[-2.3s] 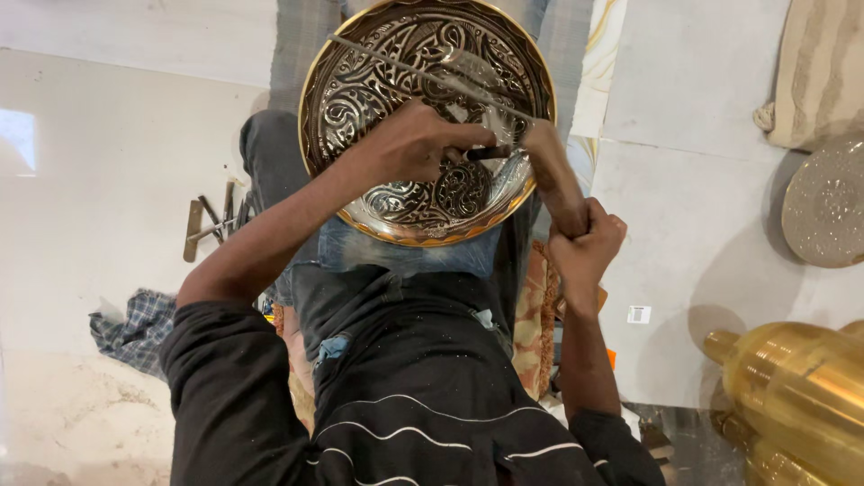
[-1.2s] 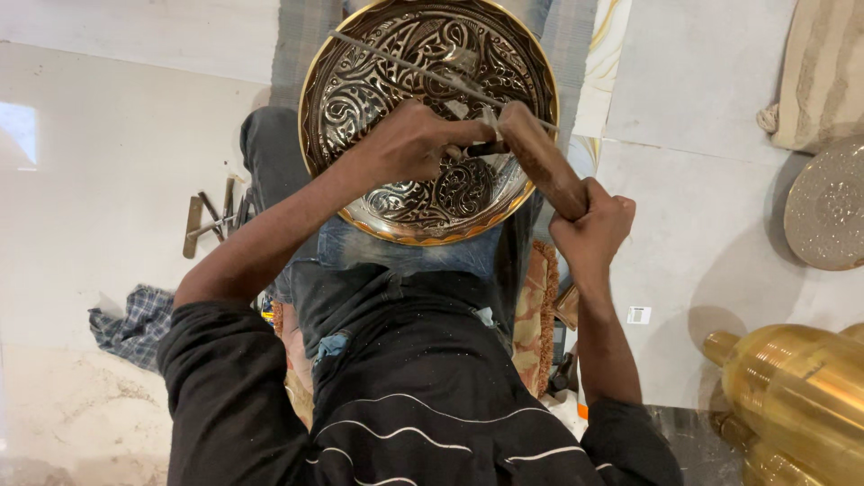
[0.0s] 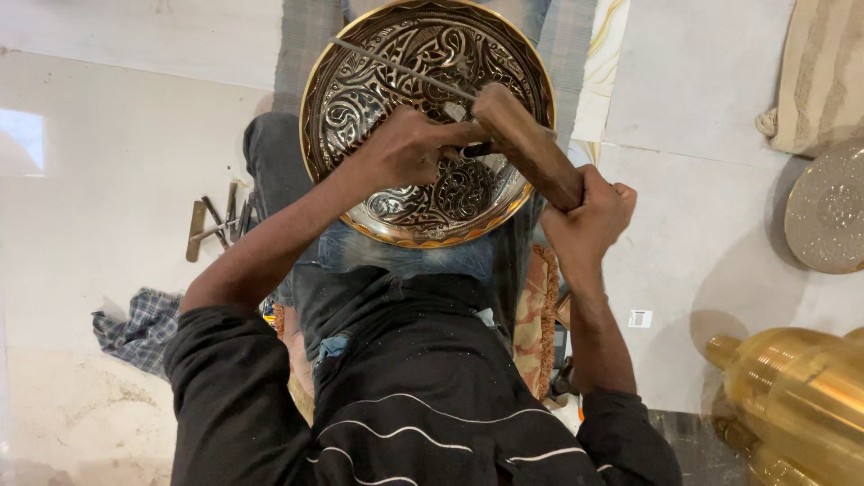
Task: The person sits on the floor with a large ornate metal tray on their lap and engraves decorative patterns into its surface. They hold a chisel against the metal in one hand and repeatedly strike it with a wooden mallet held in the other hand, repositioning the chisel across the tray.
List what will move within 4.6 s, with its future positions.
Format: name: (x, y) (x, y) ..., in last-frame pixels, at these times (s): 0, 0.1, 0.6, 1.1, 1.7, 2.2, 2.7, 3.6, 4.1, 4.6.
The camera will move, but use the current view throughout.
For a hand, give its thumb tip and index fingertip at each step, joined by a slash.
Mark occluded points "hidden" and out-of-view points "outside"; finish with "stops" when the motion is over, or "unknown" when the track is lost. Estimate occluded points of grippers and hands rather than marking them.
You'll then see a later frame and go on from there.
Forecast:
small dark metal chisel: (477, 150) (481, 148) (483, 152) (339, 151) (296, 119) (432, 174) (436, 194) (430, 190) (406, 201) (385, 209)
long wooden mallet stick: (529, 147) (602, 159) (581, 166) (616, 169) (584, 152) (612, 258) (545, 194) (438, 144) (469, 142) (406, 155)
ornate round metal tray with gold rim: (427, 120) (427, 120) (427, 120) (444, 126) (433, 131) (293, 134) stops
left hand: (443, 149)/(489, 132) (445, 151)/(487, 132) (438, 156)/(492, 137) (362, 170)/(346, 136) (322, 126)/(288, 101) (421, 201)/(432, 161) (409, 208)/(440, 179) (398, 208)/(425, 175) (375, 213)/(398, 186) (352, 224)/(378, 201)
right hand: (559, 199)/(567, 194) (553, 180)/(562, 183) (556, 196)/(563, 191) (549, 205)/(552, 197) (531, 196)/(541, 197) (516, 246)/(538, 242) (486, 247)/(501, 239) (475, 217)/(485, 194) (459, 218)/(469, 197) (444, 233)/(451, 212)

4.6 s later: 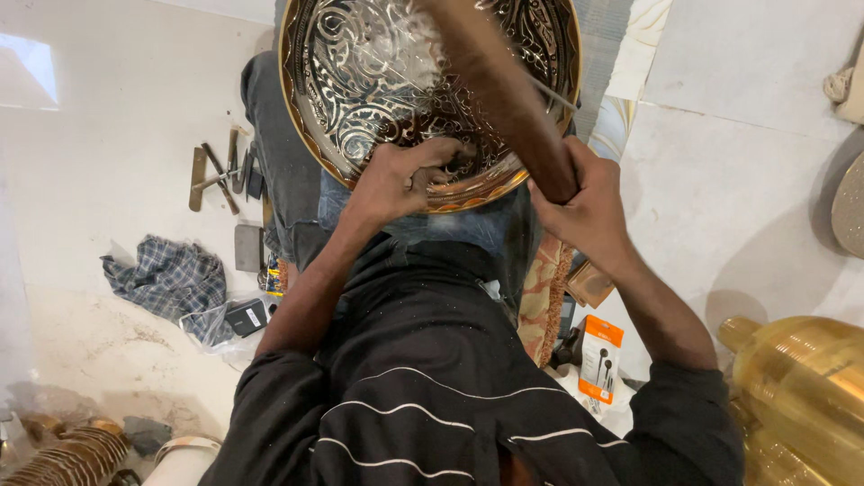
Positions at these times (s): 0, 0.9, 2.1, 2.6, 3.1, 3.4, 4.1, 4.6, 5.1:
small dark metal chisel: (462, 158) (436, 163) hidden hidden hidden (409, 132) (421, 124) (409, 119) (411, 111)
long wooden mallet stick: (502, 92) (445, 116) (423, 112) (421, 110) (430, 109) (472, 118) (490, 87) (426, 73) (468, 58)
left hand: (422, 174)/(456, 148) (398, 189)/(429, 151) (392, 181)/(422, 137) (388, 181)/(414, 133) (386, 171)/(420, 132) (398, 147)/(408, 128) (380, 142)/(414, 113) (371, 130)/(405, 110) (381, 130)/(409, 97)
right hand: (541, 189)/(553, 165) (506, 206)/(511, 174) (497, 198)/(504, 166) (488, 184)/(505, 164) (490, 203)/(500, 171) (455, 211)/(472, 194) (483, 172)/(502, 154) (480, 166)/(497, 147) (482, 154)/(499, 134)

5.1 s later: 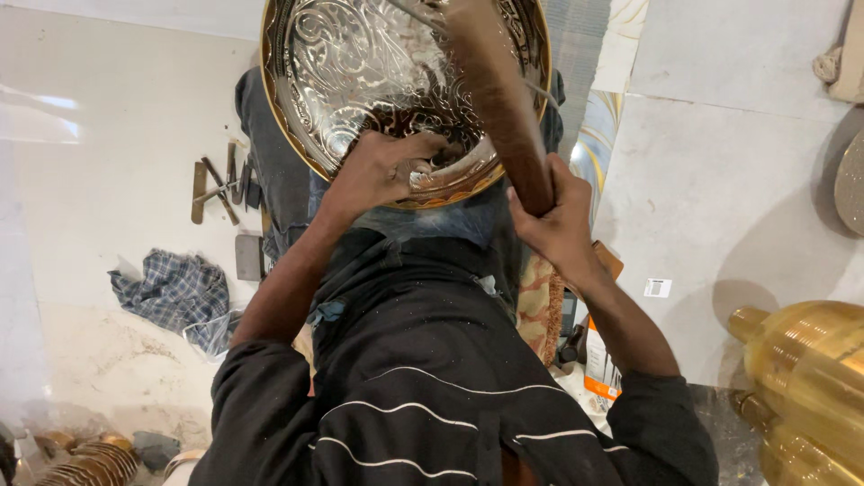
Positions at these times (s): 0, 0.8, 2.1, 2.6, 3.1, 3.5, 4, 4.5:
small dark metal chisel: (444, 155) (446, 129) (449, 155) (451, 156) (447, 157) (449, 143) (443, 157) (442, 147)
long wooden mallet stick: (501, 105) (489, 93) (618, 198) (623, 203) (605, 226) (532, 164) (533, 182) (581, 170)
left hand: (414, 174)/(442, 144) (426, 155)/(442, 121) (417, 146)/(468, 148) (419, 149)/(461, 144) (419, 150)/(456, 145) (412, 147)/(454, 132) (419, 158)/(451, 145) (408, 163)/(440, 137)
right hand: (516, 196)/(533, 177) (483, 201)/(500, 183) (508, 209)/(523, 208) (501, 212)/(520, 205) (500, 215)/(521, 209) (489, 219)/(503, 210) (493, 229)/(510, 229) (513, 218)/(528, 213)

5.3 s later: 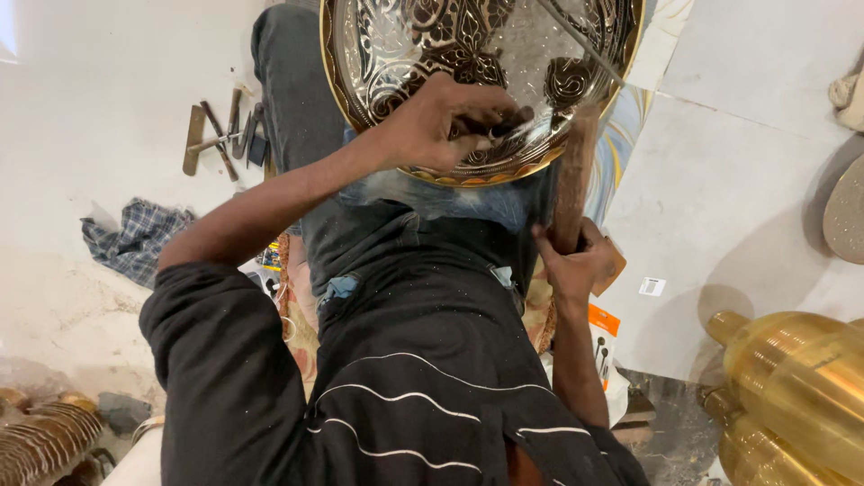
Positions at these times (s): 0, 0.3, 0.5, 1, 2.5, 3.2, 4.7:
small dark metal chisel: (508, 124) (505, 146) (503, 152) (495, 156) (491, 166) (489, 170) (504, 170)
long wooden mallet stick: (574, 178) (559, 196) (557, 194) (565, 200) (625, 243) (620, 240) (571, 200)
left hand: (477, 139)/(518, 111) (460, 147)/(515, 133) (466, 148)/(519, 142) (463, 154)/(505, 145) (457, 164)/(501, 156) (457, 168)/(499, 161) (476, 166)/(515, 158)
right hand: (538, 229)/(555, 228) (527, 229)/(543, 218) (525, 229)/(541, 221) (543, 230)/(558, 230) (544, 245)/(556, 247) (543, 241)/(555, 248) (560, 237)/(568, 253)

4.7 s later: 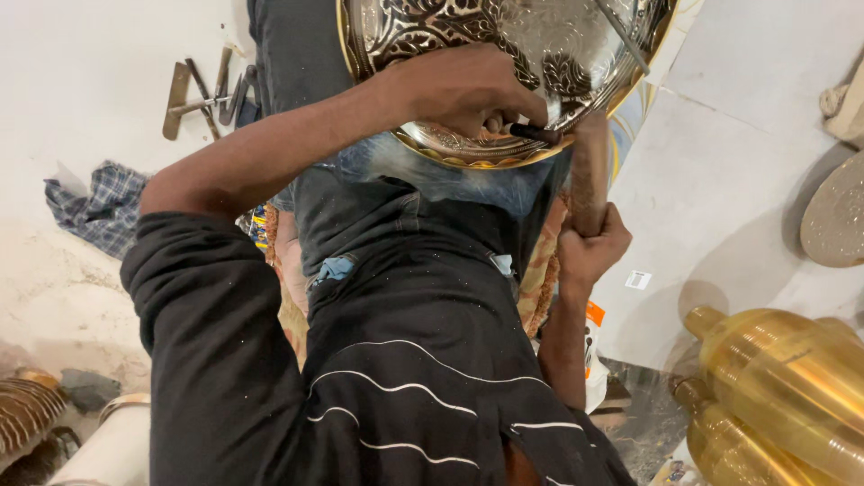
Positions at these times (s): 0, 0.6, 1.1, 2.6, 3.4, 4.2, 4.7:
small dark metal chisel: (529, 132) (545, 144) (541, 145) (539, 152) (558, 119) (540, 142) (535, 139)
long wooden mallet stick: (589, 173) (622, 195) (587, 184) (639, 217) (608, 216) (612, 179) (622, 151)
left hand: (500, 128)/(542, 120) (504, 137)/(553, 130) (506, 135)/(561, 134) (510, 143)/(550, 140) (529, 135)/(564, 105) (525, 158)/(548, 129) (485, 130)/(546, 124)
right hand: (574, 211)/(582, 227) (590, 216)/(600, 224) (582, 217)/(590, 225) (567, 222)/(576, 230) (535, 226)/(546, 226) (544, 229)/(563, 224) (565, 208)/(584, 211)

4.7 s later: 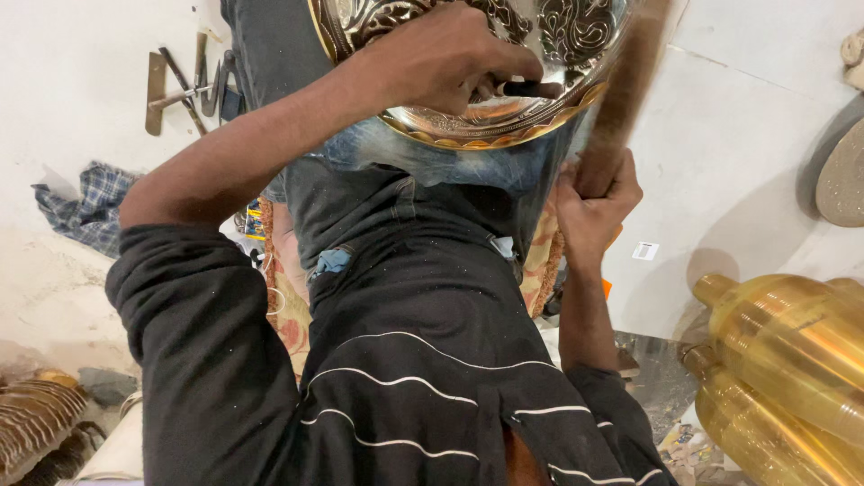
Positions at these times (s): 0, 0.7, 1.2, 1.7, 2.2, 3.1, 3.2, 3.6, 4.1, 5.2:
small dark metal chisel: (527, 89) (522, 89) (524, 90) (523, 89) (523, 90) (511, 83) (519, 81) (523, 83) (525, 83) (526, 3)
long wooden mallet stick: (622, 97) (646, 91) (648, 106) (691, 136) (604, 96) (574, 111) (584, 113) (608, 106) (681, 132) (628, 131)
left hand: (472, 83)/(538, 71) (478, 93)/(529, 74) (475, 89)/(536, 74) (470, 99)/(530, 73) (476, 84)/(532, 75) (463, 92)/(525, 66) (474, 87)/(529, 65) (476, 79)/(539, 64) (480, 93)/(532, 64) (506, 48)/outside
right hand: (563, 166)/(583, 167) (570, 160)/(591, 158) (565, 166)/(583, 166) (567, 165)/(585, 155) (567, 166)/(586, 168) (584, 160)/(595, 163) (579, 166)/(591, 170) (584, 168)/(596, 170) (586, 160)/(601, 166) (564, 174)/(580, 178)

